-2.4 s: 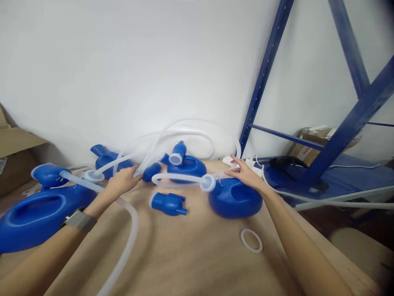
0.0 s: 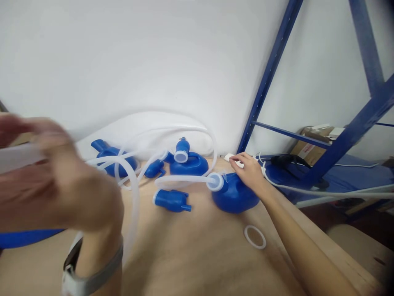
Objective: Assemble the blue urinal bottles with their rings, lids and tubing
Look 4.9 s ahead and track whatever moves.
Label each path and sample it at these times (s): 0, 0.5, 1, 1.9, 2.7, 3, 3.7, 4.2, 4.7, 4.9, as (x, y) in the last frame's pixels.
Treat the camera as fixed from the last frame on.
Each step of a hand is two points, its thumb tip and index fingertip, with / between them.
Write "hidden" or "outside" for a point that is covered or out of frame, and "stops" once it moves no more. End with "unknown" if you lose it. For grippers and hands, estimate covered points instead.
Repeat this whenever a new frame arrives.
translucent white corrugated tube: hidden (178, 165) (191, 175) (161, 159) (172, 158) (174, 159) (176, 159) (178, 161) (182, 165) (179, 167)
blue receiver cup with handle: (172, 201) (165, 199) (202, 226) (223, 143) (226, 145) (226, 146) (228, 147) (236, 149) (238, 153) (234, 155)
right hand: (229, 159)/(226, 161) (166, 214)/(166, 190) (221, 245)/(195, 217) (223, 143)/(237, 131) (226, 147)/(241, 134) (226, 146)/(241, 135) (227, 152)/(245, 133) (237, 157)/(256, 135) (241, 161)/(260, 139) (238, 161)/(256, 140)

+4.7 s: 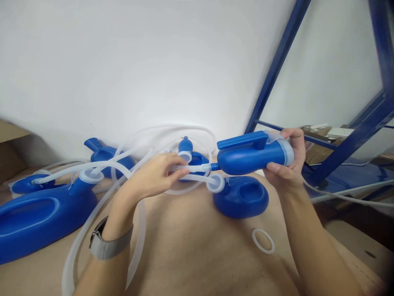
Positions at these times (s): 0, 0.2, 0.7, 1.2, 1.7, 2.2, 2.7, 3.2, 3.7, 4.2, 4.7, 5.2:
translucent white corrugated tube: (191, 169) (188, 170) (197, 170) (197, 170) (150, 176) (152, 174) (156, 177) (163, 182) (155, 165) (160, 168) (162, 168) (165, 169)
blue receiver cup with handle: (252, 155) (248, 158) (245, 160) (250, 159) (249, 155) (239, 154) (248, 157) (264, 167) (250, 150) (257, 153) (272, 161) (283, 163)
left hand: (192, 167)/(191, 172) (198, 171)/(197, 171) (198, 169)/(187, 183) (205, 171)/(193, 186) (206, 170)/(199, 175) (217, 167)/(206, 173) (212, 174)/(207, 172) (224, 178)/(218, 188) (217, 165)/(211, 160) (217, 167)/(209, 177) (223, 168)/(207, 181) (226, 173)/(220, 180)
right hand: (260, 165)/(279, 141) (258, 165)/(275, 142) (261, 161)/(274, 146) (265, 159)/(279, 147) (263, 146)/(272, 139) (250, 139)/(254, 141) (262, 150)/(271, 140) (281, 165)/(291, 146) (265, 136)/(270, 135) (275, 142)/(282, 138) (293, 158)/(311, 147) (306, 163)/(327, 145)

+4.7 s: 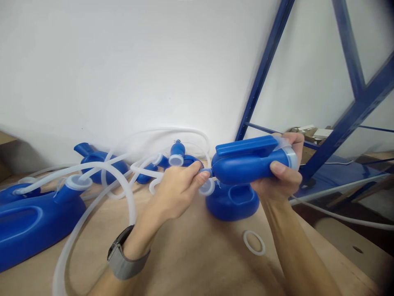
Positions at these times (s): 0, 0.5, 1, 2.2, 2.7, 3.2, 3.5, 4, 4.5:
translucent white corrugated tube: (148, 172) (152, 173) (152, 173) (162, 137) (156, 151) (157, 153) (157, 154) (157, 155) (158, 160)
blue receiver cup with handle: (251, 163) (259, 164) (255, 160) (263, 143) (251, 148) (253, 152) (257, 153) (251, 153) (248, 159)
left hand: (207, 171)/(193, 184) (211, 175)/(206, 182) (225, 179)/(210, 184) (200, 163)/(194, 157) (195, 156)/(204, 165) (202, 161)/(205, 175) (205, 161)/(208, 175) (205, 161)/(207, 172) (220, 176)/(207, 187)
right hand: (267, 160)/(283, 149) (277, 165)/(296, 148) (274, 147)/(280, 137) (289, 139)/(299, 135) (277, 142)/(286, 136) (276, 151)/(295, 137) (279, 153)/(301, 138) (270, 152)/(295, 139) (265, 156)/(292, 137)

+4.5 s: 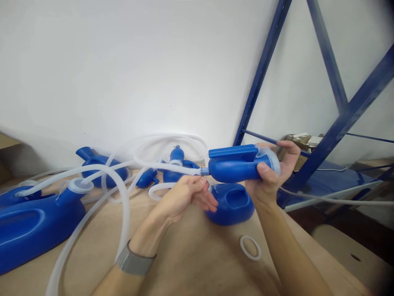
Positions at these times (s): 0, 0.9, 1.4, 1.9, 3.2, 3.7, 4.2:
translucent white corrugated tube: (159, 165) (157, 164) (156, 162) (156, 155) (194, 177) (195, 203) (199, 194)
blue receiver cup with handle: (241, 165) (234, 164) (233, 159) (237, 155) (247, 176) (245, 186) (245, 184)
left hand: (216, 181)/(205, 191) (214, 176)/(206, 190) (214, 171)/(213, 186) (192, 169)/(190, 162) (195, 178)/(201, 171) (195, 199)/(209, 187) (199, 200)/(209, 187)
right hand: (256, 163)/(279, 147) (249, 161)/(268, 146) (249, 154)/(262, 144) (251, 147)/(261, 142) (245, 154)/(247, 150) (232, 162)/(234, 161) (220, 166)/(221, 156)

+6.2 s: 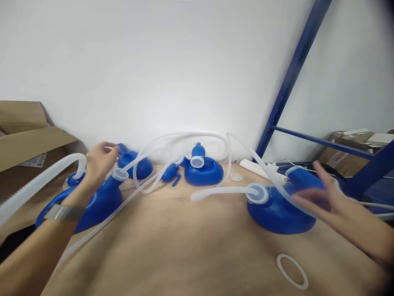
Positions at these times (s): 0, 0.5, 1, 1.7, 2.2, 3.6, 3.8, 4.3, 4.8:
white plastic ring: (292, 271) (262, 261) (244, 255) (213, 183) (190, 202) (182, 199) (179, 201) (177, 204) (176, 205)
blue urinal bottle: (134, 164) (137, 165) (94, 111) (155, 228) (138, 236) (133, 226) stops
left hand: (121, 149)/(121, 149) (140, 145)/(137, 142) (112, 115)/(111, 112) (164, 208)/(179, 195) (145, 223)/(164, 206) (150, 227)/(164, 200) (149, 227)/(164, 200) (148, 229)/(164, 202) (146, 230)/(163, 202)

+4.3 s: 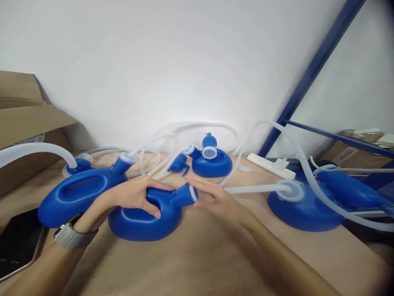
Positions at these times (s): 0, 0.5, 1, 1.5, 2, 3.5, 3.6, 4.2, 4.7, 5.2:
right hand: (192, 207)/(184, 179) (196, 205)/(181, 187) (192, 208)/(183, 183) (197, 204)/(183, 184) (197, 203)/(183, 183) (194, 206)/(183, 185) (194, 206)/(183, 185) (192, 206)/(184, 185) (184, 179)/(169, 177) (184, 166)/(170, 180)

